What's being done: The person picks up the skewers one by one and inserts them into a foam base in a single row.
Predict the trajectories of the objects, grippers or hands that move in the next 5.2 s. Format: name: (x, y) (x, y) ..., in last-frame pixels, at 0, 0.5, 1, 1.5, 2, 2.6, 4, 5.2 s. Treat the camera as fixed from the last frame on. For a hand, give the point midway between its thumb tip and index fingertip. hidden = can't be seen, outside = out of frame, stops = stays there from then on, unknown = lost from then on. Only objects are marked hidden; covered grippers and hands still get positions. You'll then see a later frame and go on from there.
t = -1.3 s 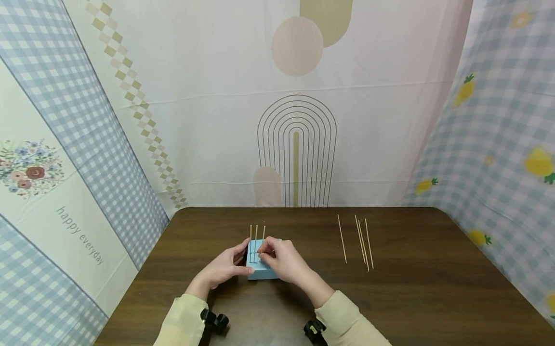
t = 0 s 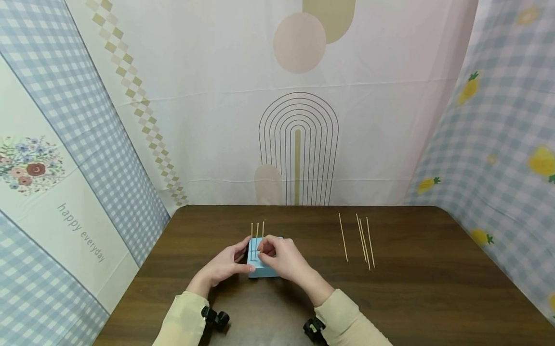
thin bamboo skewer: (370, 242) (370, 242) (370, 242) (370, 242) (370, 242) (370, 242) (371, 242) (366, 229)
right hand: (261, 253) (261, 252) (272, 250) (300, 244) (335, 232) (365, 228) (374, 241) (367, 224)

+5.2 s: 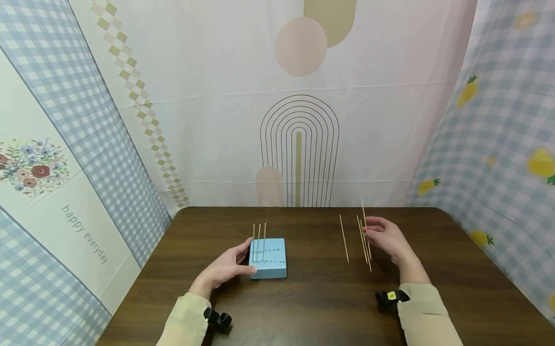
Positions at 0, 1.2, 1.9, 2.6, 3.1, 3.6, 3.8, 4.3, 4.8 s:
thin bamboo skewer: (366, 230) (332, 227) (317, 231) (302, 225) (283, 224) (275, 231) (274, 233) (273, 235) (272, 237)
right hand: (367, 225) (334, 226) (319, 229) (303, 224) (281, 228) (274, 233) (273, 234) (271, 238) (271, 243)

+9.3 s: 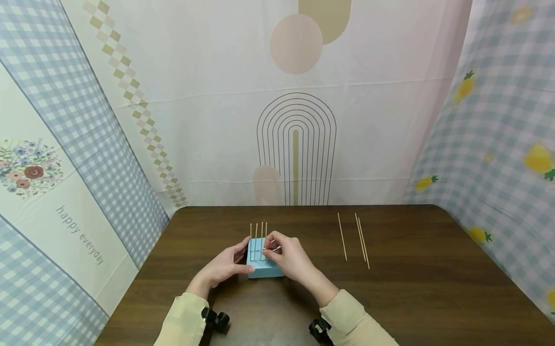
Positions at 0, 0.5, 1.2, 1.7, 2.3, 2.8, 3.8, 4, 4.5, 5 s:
right hand: (267, 250) (267, 250) (266, 249) (266, 250) (267, 249) (266, 248) (271, 243) (273, 241) (306, 235) (342, 229)

